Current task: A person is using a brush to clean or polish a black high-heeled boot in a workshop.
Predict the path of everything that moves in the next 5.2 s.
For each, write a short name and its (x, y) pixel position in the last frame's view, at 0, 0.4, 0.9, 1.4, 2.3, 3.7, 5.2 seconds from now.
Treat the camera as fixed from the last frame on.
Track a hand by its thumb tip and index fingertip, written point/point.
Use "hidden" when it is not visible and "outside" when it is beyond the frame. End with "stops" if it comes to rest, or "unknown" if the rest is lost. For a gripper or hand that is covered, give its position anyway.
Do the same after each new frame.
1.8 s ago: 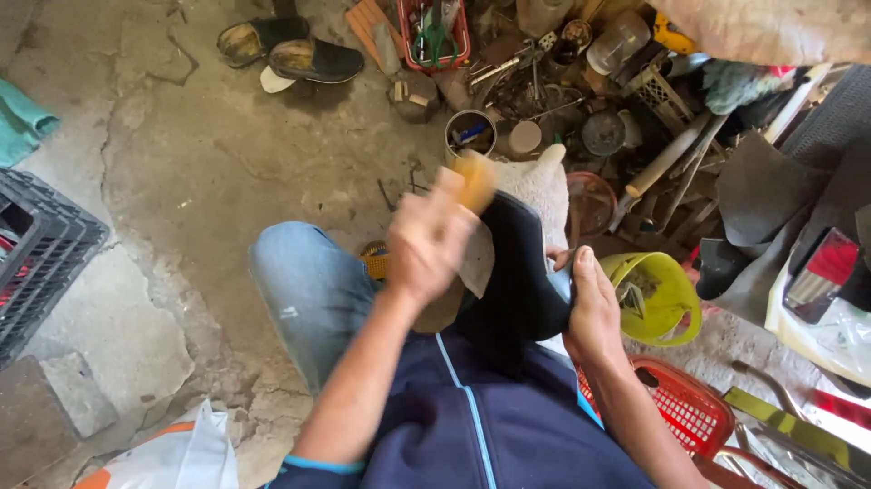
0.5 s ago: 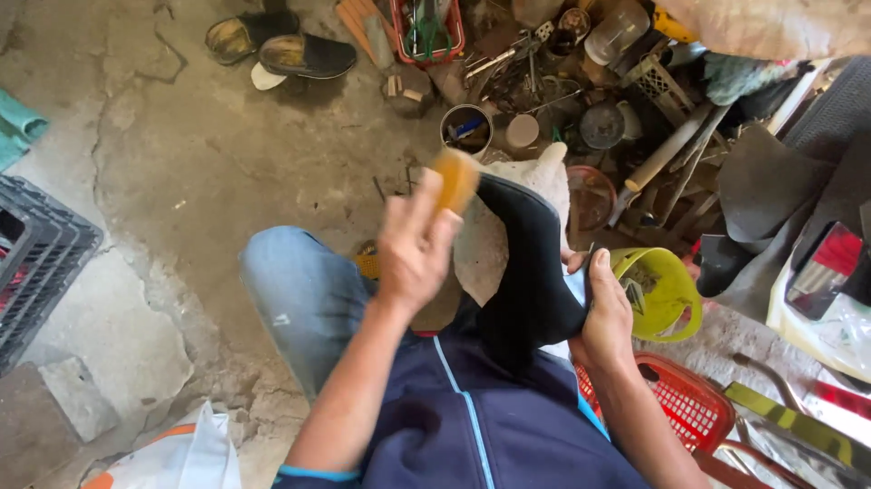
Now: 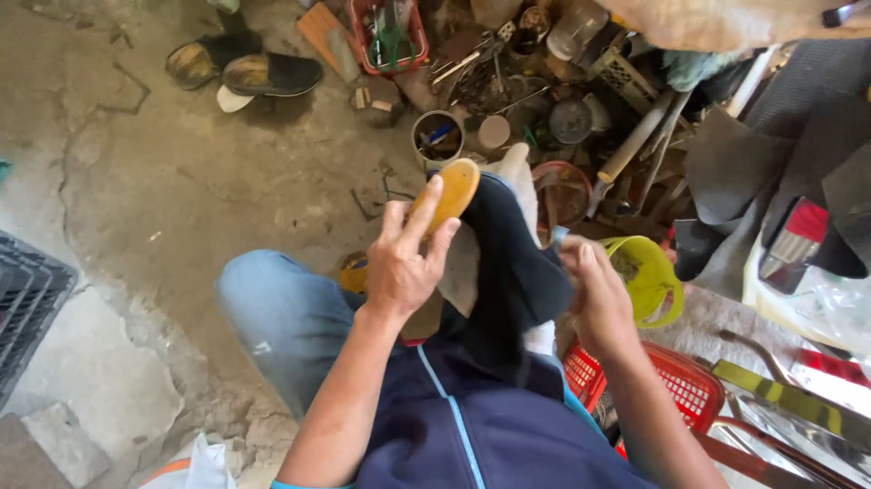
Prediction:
wooden shoe brush: (448, 196) (467, 195) (416, 212) (414, 211) (464, 271) (467, 208) (437, 170)
black high-heeled boot: (514, 278) (483, 273) (531, 313) (518, 313) (550, 251) (512, 259) (492, 251)
left hand: (455, 225)/(442, 186) (470, 220)/(458, 178) (423, 238)/(411, 197) (434, 244)/(427, 206) (463, 289)/(462, 245) (466, 237)/(461, 198) (440, 195)/(434, 157)
right hand: (580, 251)/(563, 243) (511, 314)/(535, 231) (547, 334)/(555, 273) (533, 328)/(548, 273) (627, 224)/(581, 243) (545, 184)/(520, 204) (541, 240)/(538, 206)

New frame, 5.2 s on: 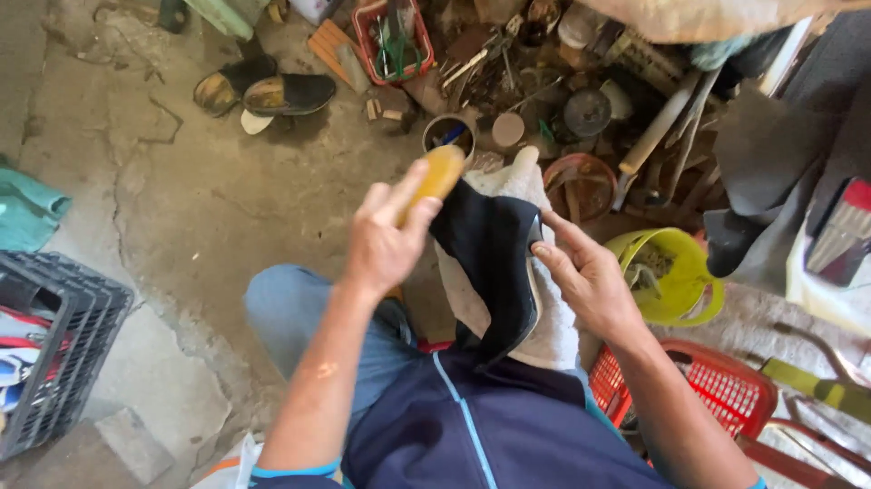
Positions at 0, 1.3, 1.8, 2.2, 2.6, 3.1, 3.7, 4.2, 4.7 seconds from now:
wooden shoe brush: (431, 183) (474, 293) (456, 347) (429, 380) (489, 281) (412, 275) (475, 305) (473, 292) (420, 242)
black high-heeled boot: (493, 261) (481, 243) (482, 243) (494, 251) (567, 173) (583, 189) (589, 240) (561, 248) (567, 229)
left hand: (436, 209)/(428, 171) (484, 316)/(495, 279) (467, 369)/(485, 333) (437, 401)/(449, 365) (490, 305)/(481, 265) (425, 292)/(411, 258) (471, 327)/(453, 286) (464, 313)/(448, 270) (434, 266)/(419, 232)
right hand: (541, 248)/(539, 212) (532, 250)/(527, 217) (530, 247)/(525, 213) (547, 243)/(536, 213) (619, 213)/(626, 175) (637, 224)/(648, 185) (574, 297)/(576, 270) (537, 302)/(552, 280) (565, 277)/(578, 252)

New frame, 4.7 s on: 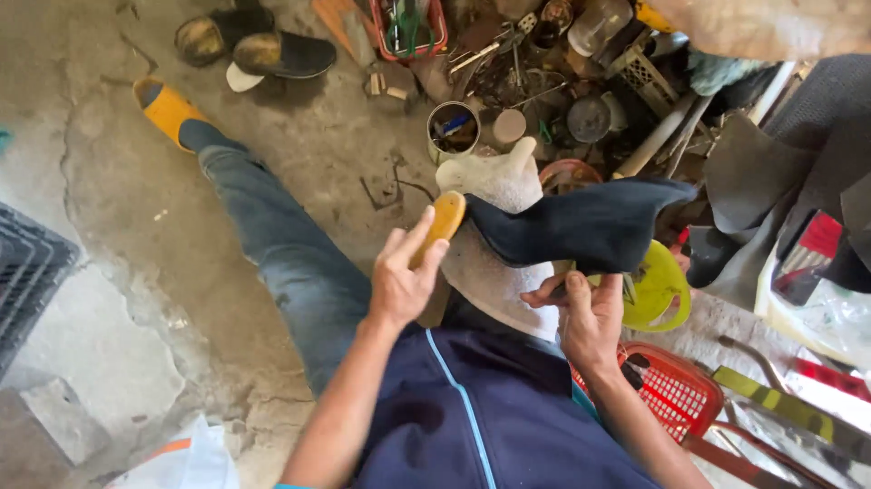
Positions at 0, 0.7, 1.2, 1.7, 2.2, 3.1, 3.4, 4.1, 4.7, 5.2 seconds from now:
wooden shoe brush: (440, 225) (528, 312) (512, 128) outside outside (479, 263) (477, 246) (537, 291) (455, 238) (446, 221)
black high-heeled boot: (582, 228) (588, 221) (538, 232) (541, 234) (568, 229) (588, 237) (591, 238) (597, 244) stops
left hand: (451, 251)/(440, 215) (527, 333)/(532, 290) (499, 166)/(499, 95) outside outside (479, 281)/(476, 241) (474, 277)/(471, 238) (537, 313)/(535, 275) (455, 264)/(447, 225) (452, 252)/(448, 214)
right hand: (576, 275)/(590, 252) (597, 267)/(591, 265) (561, 263)/(547, 250) (558, 258)/(545, 268) (589, 252)/(562, 291) (603, 275)/(595, 268) (596, 278)/(593, 267) (607, 284)/(594, 274) (642, 282)/(609, 306) (624, 288)/(595, 273)

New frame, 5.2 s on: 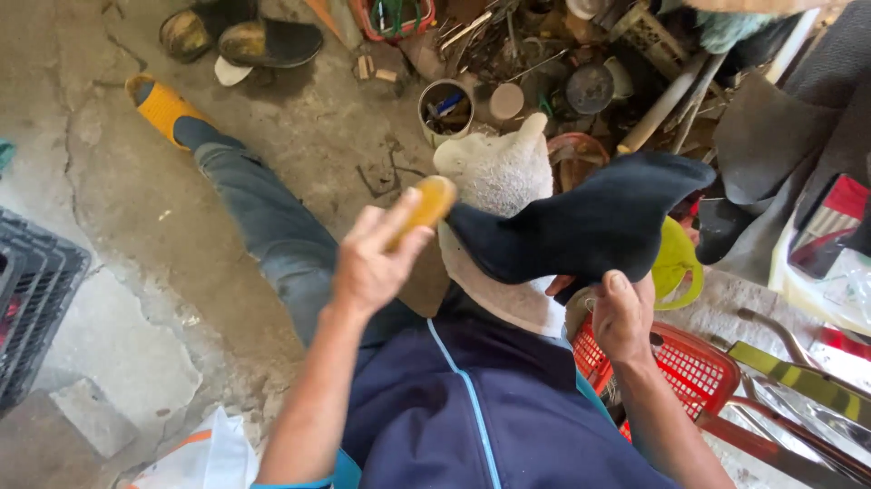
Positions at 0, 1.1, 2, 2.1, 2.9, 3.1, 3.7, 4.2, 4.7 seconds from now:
wooden shoe brush: (425, 211) (477, 217) (498, 264) (472, 193) (413, 177) (481, 179) (468, 220) (501, 320) (448, 326)
black high-heeled boot: (585, 228) (499, 207) (492, 208) (502, 237) (506, 225) (516, 230) (518, 231) (502, 214) (517, 221)
left hand: (434, 243)/(426, 204) (475, 245)/(480, 202) (503, 284)/(510, 248) (475, 228)/(478, 191) (427, 195)/(413, 160) (478, 207)/(460, 169) (468, 256)/(446, 217) (516, 339)/(527, 310) (458, 350)/(463, 319)
right hand: (614, 272)/(584, 256) (534, 171)/(537, 183) (546, 184)/(530, 164) (542, 186)/(524, 166) (560, 193)/(545, 172) (553, 192)/(541, 172) (570, 197)/(556, 181) (568, 201)/(550, 185) (586, 181)/(565, 180)

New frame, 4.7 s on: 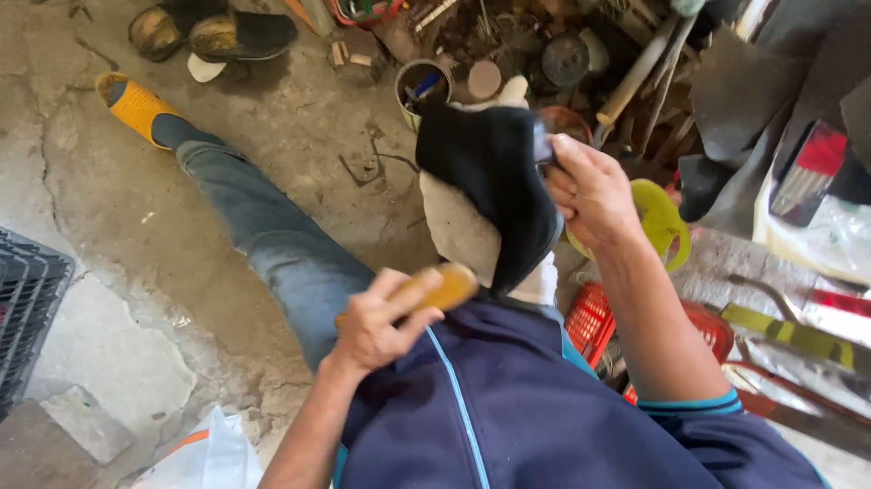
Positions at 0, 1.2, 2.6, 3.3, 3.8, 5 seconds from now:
wooden shoe brush: (433, 291) (442, 254) (483, 219) (422, 150) (434, 142) (434, 190)
black high-heeled boot: (497, 183) (471, 182) (485, 202) (513, 241) (520, 237) (506, 155)
left hand: (445, 315)/(447, 282) (448, 276)/(435, 236) (489, 233)/(487, 197) (430, 179)/(411, 137) (441, 174)/(421, 133) (441, 227)/(405, 181)
right hand: (561, 136)/(541, 137) (530, 201)/(517, 197) (541, 215)/(514, 235) (592, 195)/(559, 233) (587, 174)/(563, 211) (553, 179)/(533, 189)

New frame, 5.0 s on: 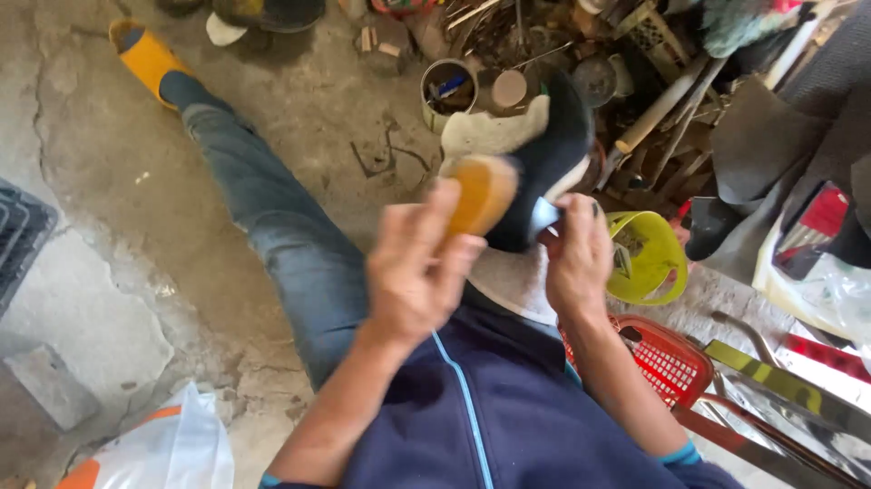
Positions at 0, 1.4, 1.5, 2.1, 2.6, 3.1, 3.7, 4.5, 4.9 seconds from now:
wooden shoe brush: (474, 198) (406, 173) (341, 180) (507, 197) (471, 211) (480, 166) (454, 167) (413, 165) (408, 152)
black high-heeled boot: (538, 170) (518, 206) (517, 204) (529, 196) (526, 219) (529, 251) (511, 270) (516, 258) (503, 273)
left hand: (472, 236)/(447, 185) (408, 201)/(391, 169) (360, 204)/(332, 173) (505, 223)/(495, 180) (462, 244)/(450, 198) (473, 207)/(474, 170) (462, 209)/(465, 162) (417, 191)/(399, 153) (430, 190)/(412, 146)
right hand: (582, 201)/(560, 208) (585, 224)/(559, 232) (579, 224)/(555, 230) (567, 218)/(547, 226) (591, 193)/(569, 219) (576, 217)/(555, 219) (562, 218)/(544, 246) (571, 214)/(553, 241) (559, 223)/(542, 251)

